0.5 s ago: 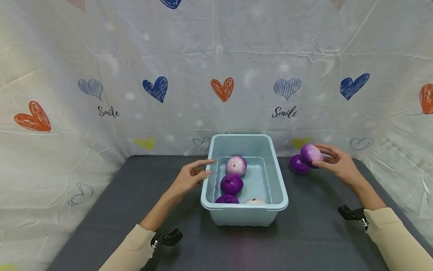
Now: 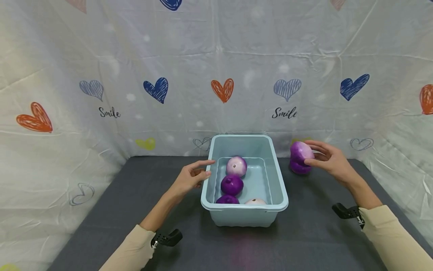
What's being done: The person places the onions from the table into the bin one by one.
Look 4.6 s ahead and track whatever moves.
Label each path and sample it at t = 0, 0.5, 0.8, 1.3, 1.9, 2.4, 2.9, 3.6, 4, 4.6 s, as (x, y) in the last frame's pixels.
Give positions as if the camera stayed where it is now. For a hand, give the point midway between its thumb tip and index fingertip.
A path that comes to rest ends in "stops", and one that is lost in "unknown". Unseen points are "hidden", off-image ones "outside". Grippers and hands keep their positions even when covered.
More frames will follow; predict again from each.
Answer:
pale purple and white onion: (302, 153) (283, 149) (273, 149) (256, 184) stops
right hand: (289, 151) (272, 148) (261, 147) (263, 147) (287, 153) (293, 159) (289, 159) (287, 161) (292, 158) (288, 155)

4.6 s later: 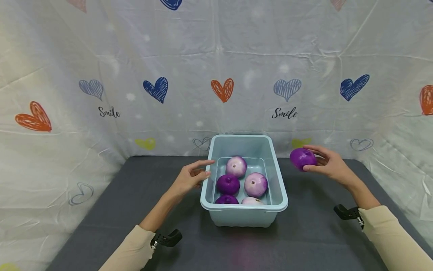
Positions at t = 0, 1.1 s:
dark purple onion: (303, 159) (277, 152)
right hand: (288, 156) (264, 149)

